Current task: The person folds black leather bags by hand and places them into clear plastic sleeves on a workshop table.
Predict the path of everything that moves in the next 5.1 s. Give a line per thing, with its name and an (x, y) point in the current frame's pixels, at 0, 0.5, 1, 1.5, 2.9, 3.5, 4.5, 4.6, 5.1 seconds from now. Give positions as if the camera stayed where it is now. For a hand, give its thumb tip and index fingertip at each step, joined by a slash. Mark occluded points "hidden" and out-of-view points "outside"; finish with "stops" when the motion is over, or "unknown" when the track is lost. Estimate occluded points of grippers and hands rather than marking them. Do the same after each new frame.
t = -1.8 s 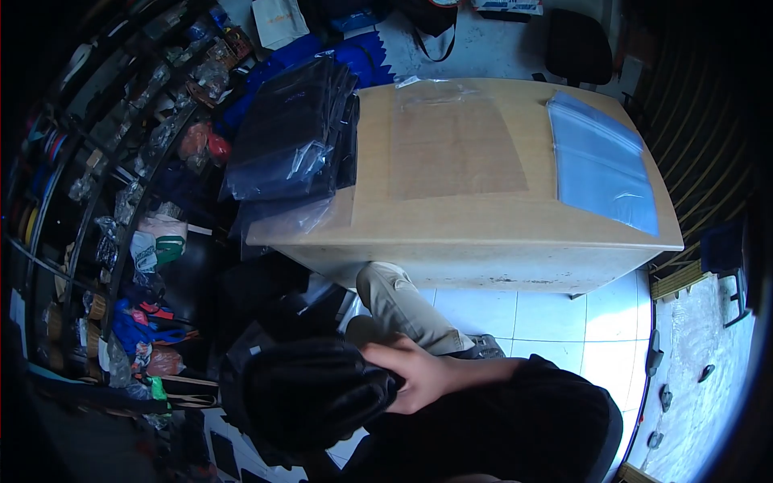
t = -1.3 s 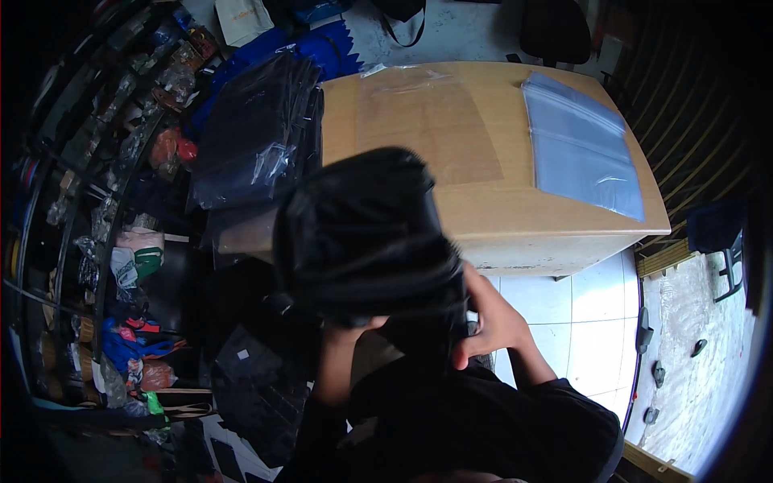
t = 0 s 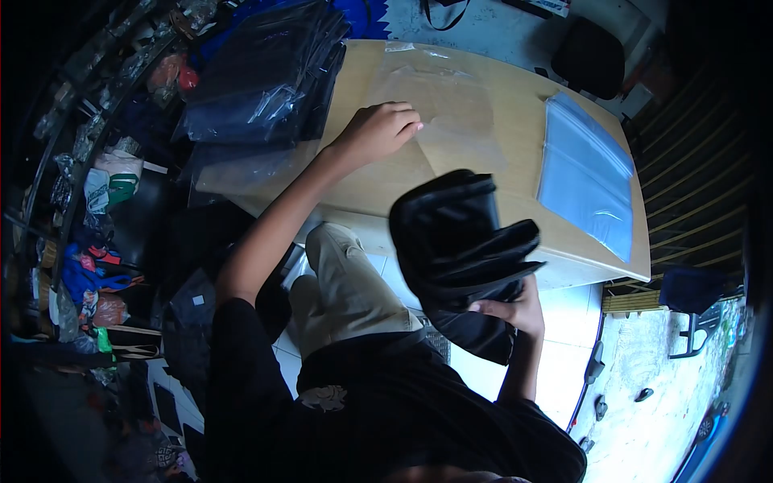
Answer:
black leather bag: (465, 260) (454, 231) (436, 220) (463, 191) (460, 157) (446, 159) (416, 158) (404, 159) (409, 183)
clear plastic sleeve: (435, 115) (424, 91) (419, 84) (411, 89) (452, 159) (431, 175) (409, 165) (396, 167) (399, 195)
left hand: (419, 126)/(412, 125) (396, 111)/(402, 108) (409, 111)/(409, 111) (398, 120)/(398, 115) (410, 199)/(406, 182) (356, 257)/(352, 260) (383, 246)/(380, 227) (382, 239)/(380, 221) (425, 281)/(425, 272)
right hand: (473, 311)/(482, 269) (458, 219)/(466, 193) (434, 194)/(446, 168) (467, 134)/(447, 143) (428, 143)/(436, 119) (410, 222)/(402, 178) (462, 204)/(500, 186) (455, 201)/(486, 189) (460, 221)/(464, 212)

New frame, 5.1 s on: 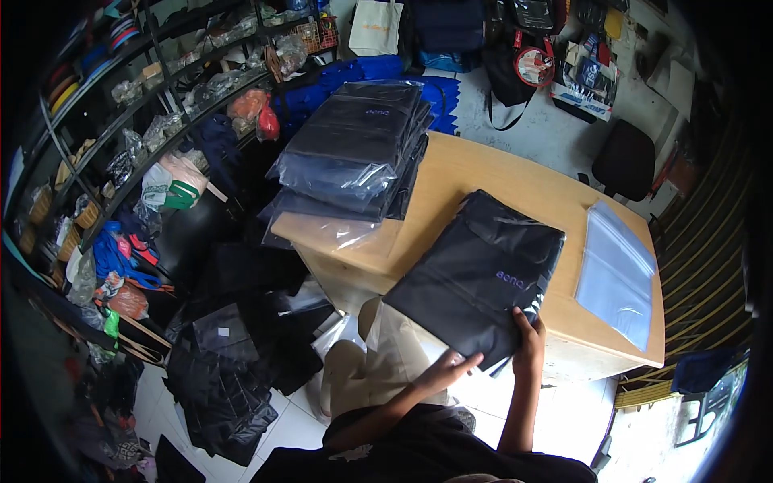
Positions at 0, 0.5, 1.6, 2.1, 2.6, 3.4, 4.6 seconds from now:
stack of black bags in plastic sleeves: (353, 147) (353, 147) (359, 140) (361, 141) (368, 139) (368, 140) (372, 145)
left hand: (482, 358)/(479, 352) (425, 346)/(446, 330) (366, 133)/(376, 109) (385, 164)/(384, 121) (399, 156)/(393, 120) (409, 179)/(403, 129) (393, 174)/(404, 131)
right hand: (517, 311)/(519, 304) (503, 316)/(506, 306) stops

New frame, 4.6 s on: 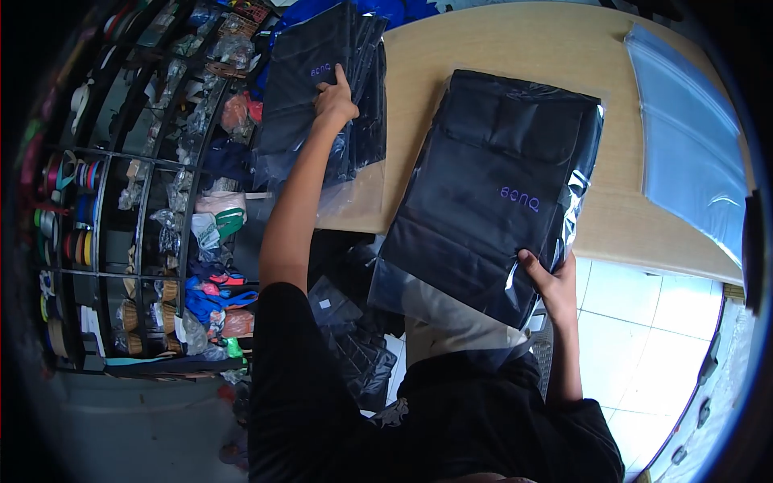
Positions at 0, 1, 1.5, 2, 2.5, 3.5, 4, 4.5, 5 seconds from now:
black leather bag: (498, 191) (517, 177) (521, 141) stops
clear plastic sleeve: (493, 205) (514, 190) (518, 152) stops
stack of black bags in plastic sleeves: (320, 97) (286, 115) (268, 155) (306, 109) (305, 88) (280, 73) (286, 78) (277, 78) (293, 83)
left hand: (353, 113)/(335, 65) (317, 175)/(296, 153) (297, 261)/(287, 254) (262, 103)/(285, 101) (243, 110)/(268, 116) (278, 102)/(274, 111) (277, 111)/(272, 119) (268, 110)/(266, 117) (274, 111)/(277, 120)
right hand: (523, 253)/(535, 236) (557, 215)/(580, 191) (333, 54)/(378, 38) (357, 62)/(371, 64) (357, 22)/(367, 40) (285, 73)/(301, 65) (306, 71)/(337, 61) (295, 66)/(322, 50) (312, 82)/(342, 64)

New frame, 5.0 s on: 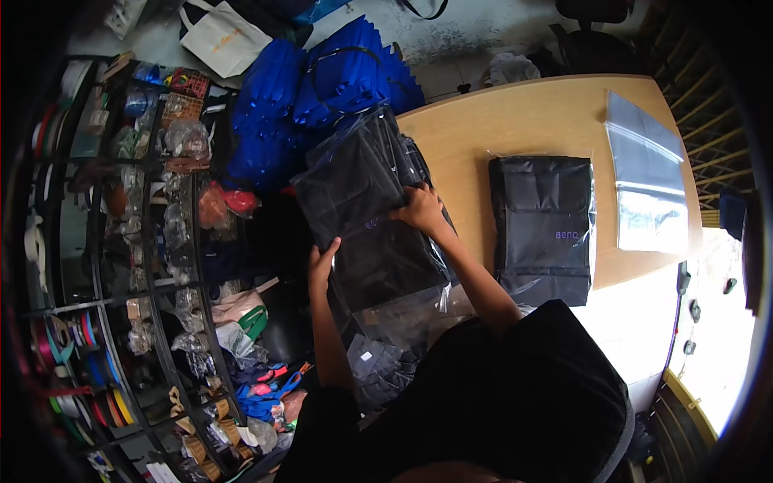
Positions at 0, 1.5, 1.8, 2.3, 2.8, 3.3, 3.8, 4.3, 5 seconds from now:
left hand: (338, 238)/(329, 240) (343, 240)/(339, 238) (348, 241)/(343, 239) (351, 241)/(342, 241) (354, 239)/(343, 240) (352, 241)/(344, 243) (351, 243)/(347, 245) (353, 245)/(347, 245) (354, 231)/(340, 229)
right hand: (392, 216)/(405, 188) (378, 214)/(390, 186) (389, 216)/(402, 189) (394, 212)/(411, 187) (395, 211)/(408, 187) (383, 217)/(393, 195) (383, 215)/(394, 187) (388, 217)/(396, 187) (408, 199)/(411, 182)

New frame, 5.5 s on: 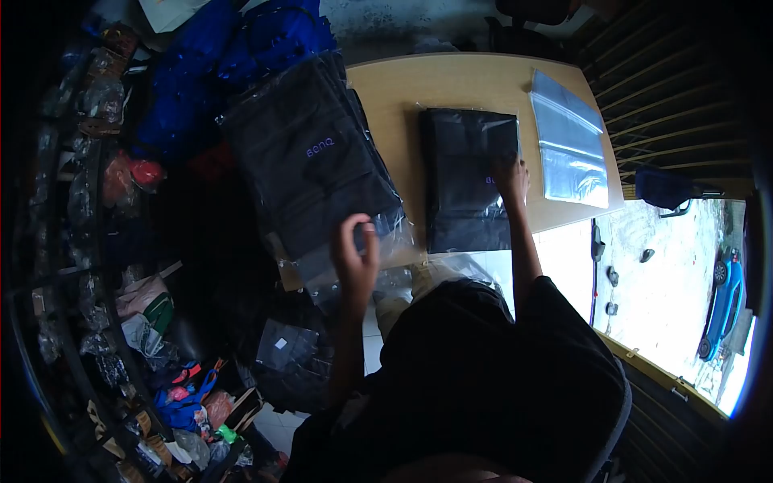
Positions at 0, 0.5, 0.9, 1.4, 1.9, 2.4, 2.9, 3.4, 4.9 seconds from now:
black leather bag: (470, 179) (493, 184) (322, 80) (294, 144) (291, 155) stops
clear plastic sleeve: (470, 188) (492, 192) (325, 93) (298, 153) (295, 165) stops
clear plastic sleeve: hidden hidden hidden hidden hidden (571, 147) (574, 165) (577, 168) (580, 53)
left hand: (368, 225)/(363, 218) (461, 177)/(447, 177) (254, 123)/(248, 121) (258, 161)/(236, 173) (373, 208)/(348, 182) (455, 264)/(460, 251) (455, 248)/(453, 236) (461, 263)/(459, 249) (545, 158)/(535, 135)
right hand: (492, 159)/(512, 153) (538, 190)/(535, 184) (392, 86)/(392, 79) (325, 129)/(357, 112) (430, 159)/(438, 149) (548, 183)/(553, 178) (560, 183)/(560, 179) (581, 175)/(579, 181) unknown

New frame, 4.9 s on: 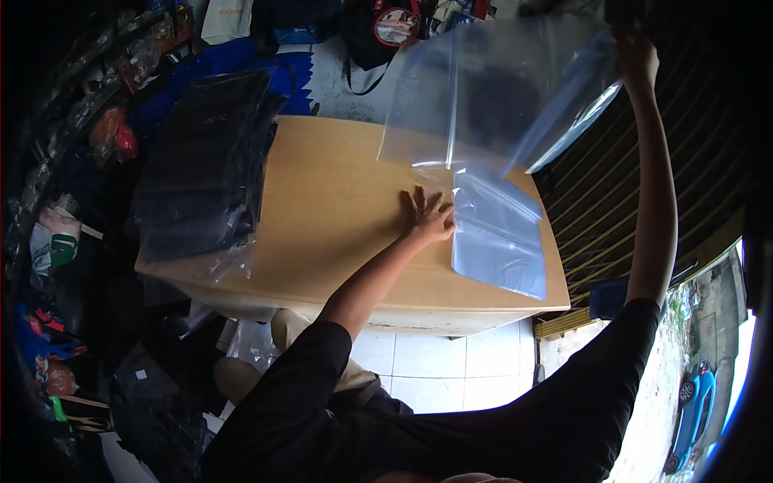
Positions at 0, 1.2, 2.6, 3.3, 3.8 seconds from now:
clear plastic sleeve: (495, 94) (469, 79) (369, 215) (368, 224) (364, 222)
left hand: (455, 226)/(447, 202) (509, 262)/(511, 245) (306, 240)/(294, 219) (316, 254)/(299, 225) (308, 283)/(289, 252)
right hand: (616, 29)/(618, 27) outside (354, 196)/(359, 174) (360, 206)/(361, 183) (430, 183)/(454, 183)

